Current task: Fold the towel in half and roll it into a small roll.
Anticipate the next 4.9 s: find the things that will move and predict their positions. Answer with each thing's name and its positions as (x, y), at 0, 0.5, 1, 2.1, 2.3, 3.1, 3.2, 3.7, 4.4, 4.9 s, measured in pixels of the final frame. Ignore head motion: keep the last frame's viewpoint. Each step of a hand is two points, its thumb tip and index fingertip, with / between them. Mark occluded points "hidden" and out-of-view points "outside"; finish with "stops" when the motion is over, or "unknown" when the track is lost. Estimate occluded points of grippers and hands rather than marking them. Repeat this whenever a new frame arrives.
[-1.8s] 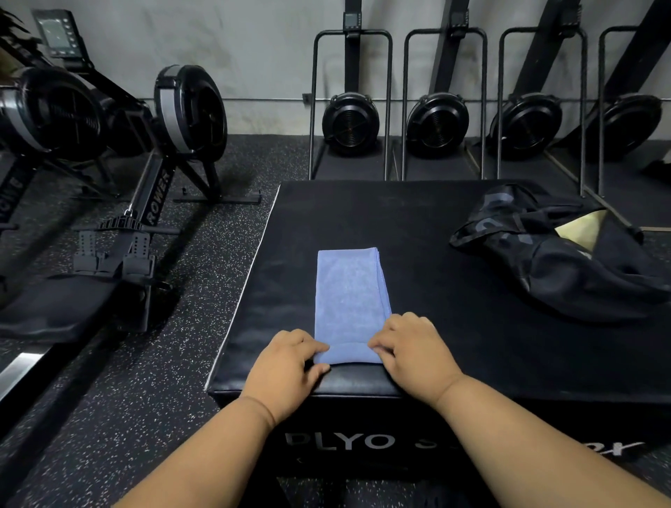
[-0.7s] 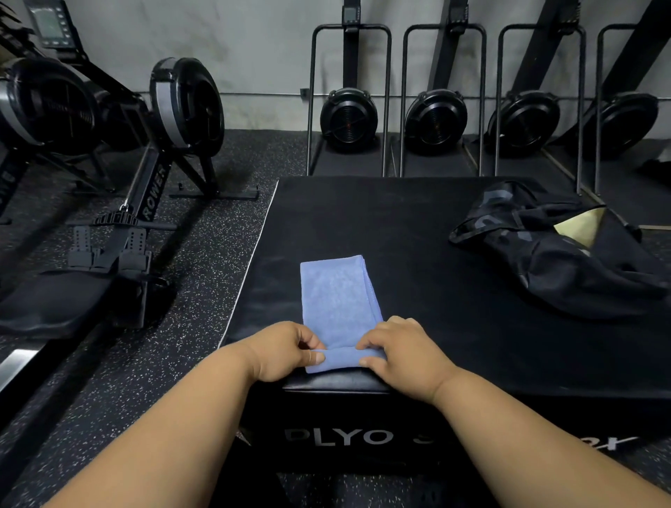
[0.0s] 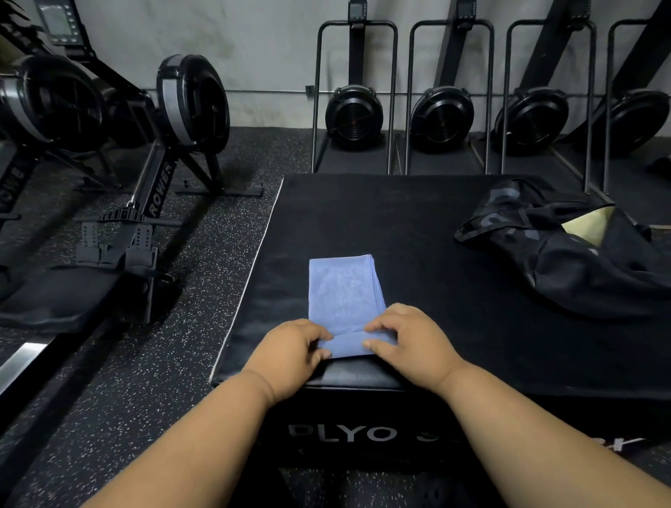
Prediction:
light blue towel: (346, 309) (346, 321) (343, 324) (340, 326) (339, 324) (337, 322) (337, 320) (338, 314) (342, 308) (337, 316)
left hand: (327, 350)/(331, 339) (322, 347)/(323, 340) (320, 356)/(323, 350) (318, 346)/(316, 328) (314, 354)/(314, 326) (309, 322)/(307, 320) (308, 312)/(305, 321) (310, 293)/(310, 303) (329, 322)/(322, 290) (310, 302)/(310, 308)
right hand: (366, 342)/(365, 329) (369, 345)/(367, 352) (364, 356)/(365, 338) (367, 330)/(388, 348) (365, 325)/(375, 335) (359, 304)/(385, 327) (361, 299)/(387, 324) (365, 290)/(377, 312) (367, 289)/(375, 292) (367, 304)/(370, 299)

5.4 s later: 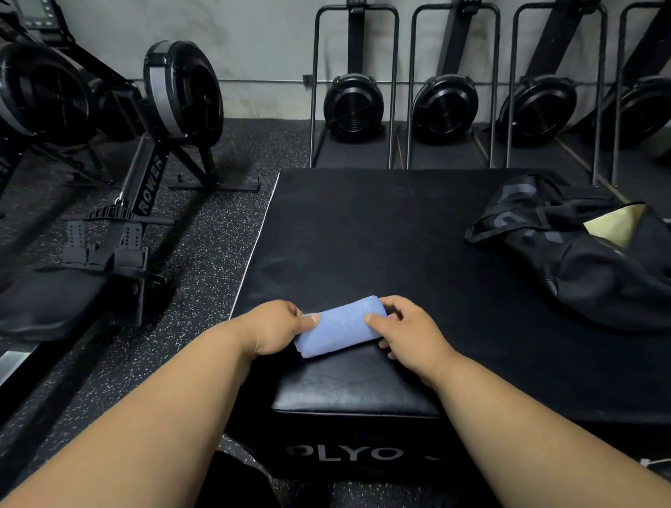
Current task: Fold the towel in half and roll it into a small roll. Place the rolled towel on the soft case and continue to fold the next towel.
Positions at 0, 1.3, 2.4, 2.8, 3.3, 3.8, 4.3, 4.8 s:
light blue towel: (341, 327) (330, 211) (323, 204) stops
left hand: (318, 315)/(303, 330) (308, 193)/(302, 201) (77, 281)/(96, 299) outside outside outside outside outside
right hand: (371, 315)/(370, 309) (340, 207)/(347, 208) (188, 277)/(204, 265) outside outside outside outside outside

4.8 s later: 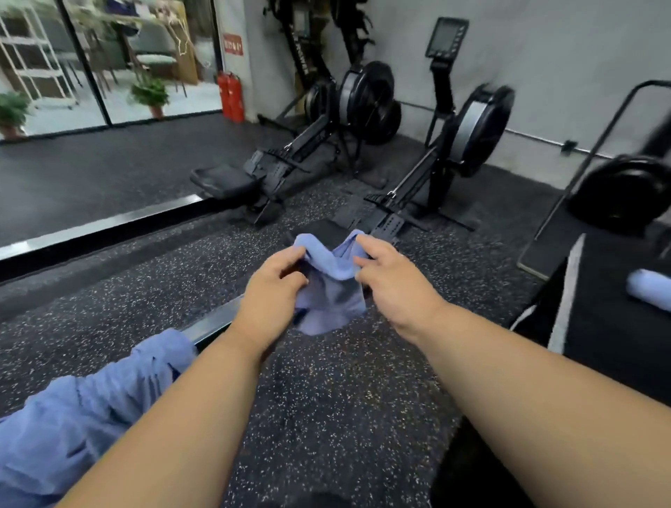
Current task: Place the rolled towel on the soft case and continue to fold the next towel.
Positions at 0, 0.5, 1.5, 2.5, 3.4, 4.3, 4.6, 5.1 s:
light blue towel: (330, 283) outside outside outside outside outside outside outside
left hand: (300, 281)/(311, 251) outside outside outside outside outside outside outside
right hand: (364, 275)/(358, 263) outside outside outside outside outside outside outside

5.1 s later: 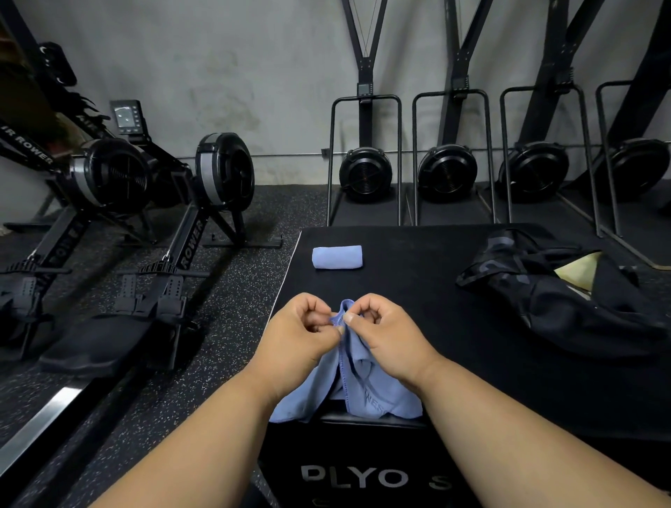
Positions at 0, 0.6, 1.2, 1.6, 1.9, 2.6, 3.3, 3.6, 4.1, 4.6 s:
light blue towel: (348, 372) (341, 379) (335, 380) (333, 361) (318, 369) (317, 356) (352, 298) (359, 318) (380, 283) (337, 329)
left hand: (339, 328)/(328, 319) (330, 330)/(316, 322) (282, 324)/(281, 312) (263, 306)/(259, 296) (262, 300)/(258, 287) (230, 300)/(230, 284) (241, 249)/(240, 237) (250, 262)/(254, 250) (284, 284)/(286, 275) (256, 355)/(254, 349)
right hand: (348, 317)/(348, 323) (334, 325)/(333, 325) (347, 348)/(350, 348) (386, 337)/(385, 331) (372, 341)/(372, 335) (401, 332)/(412, 335) (451, 238)/(459, 238) (470, 257)/(461, 237) (428, 179)/(415, 172) (371, 283)/(355, 275)

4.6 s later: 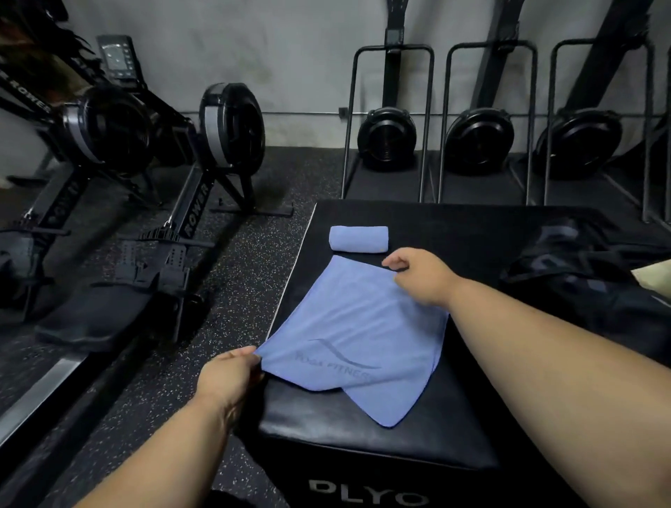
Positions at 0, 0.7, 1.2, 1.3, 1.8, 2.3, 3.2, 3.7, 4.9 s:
light blue towel: (359, 333) (362, 345) (358, 345) (360, 342) (364, 357) (366, 370) (373, 388) (394, 394) (416, 381)
left hand: (262, 359)/(259, 350) (257, 390)/(259, 383) (261, 388)/(262, 378) (263, 387)/(264, 377) (262, 403)/(262, 395) (262, 414)/(260, 398) (270, 427)/(268, 425) (330, 405)/(333, 390) (435, 482)/(434, 465)
right hand: (403, 278)/(384, 268) (391, 420)/(404, 382) (406, 368)/(418, 384) (414, 361)/(416, 370) (437, 377)/(442, 355) (433, 404)/(431, 386) (444, 478)/(443, 458) (457, 458)/(452, 444) (440, 465)/(452, 429)

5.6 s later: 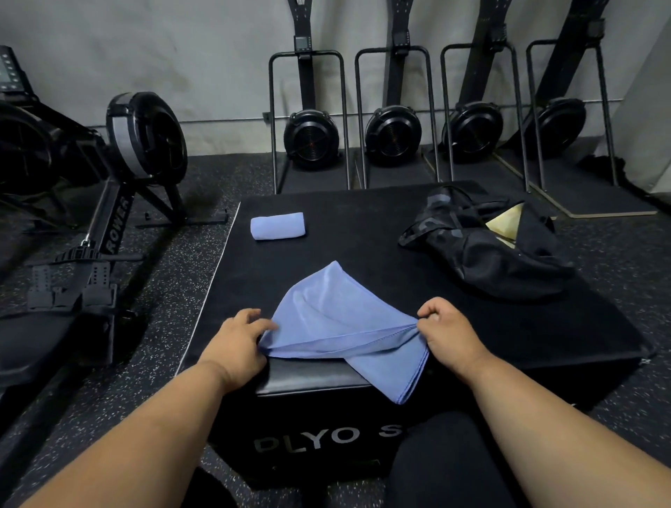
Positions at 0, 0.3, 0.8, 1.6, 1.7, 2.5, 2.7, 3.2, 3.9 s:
light blue towel: (346, 327) (348, 324) (358, 322) (373, 331) stops
left hand: (259, 356)/(277, 331) (270, 338)/(277, 337) (267, 271)/(277, 282) (315, 265)/(311, 280) (313, 265)/(310, 281) (309, 269)/(311, 279) (315, 270)/(312, 269) (318, 271)/(312, 276) (323, 273)/(314, 280)
right hand: (425, 326)/(420, 321) (429, 324)/(425, 317) (437, 323)/(432, 315) (448, 326)/(446, 327) (449, 326)/(450, 328) (434, 322)/(438, 323) (439, 323)/(440, 320) (445, 328)/(444, 328) (446, 328)/(445, 321)

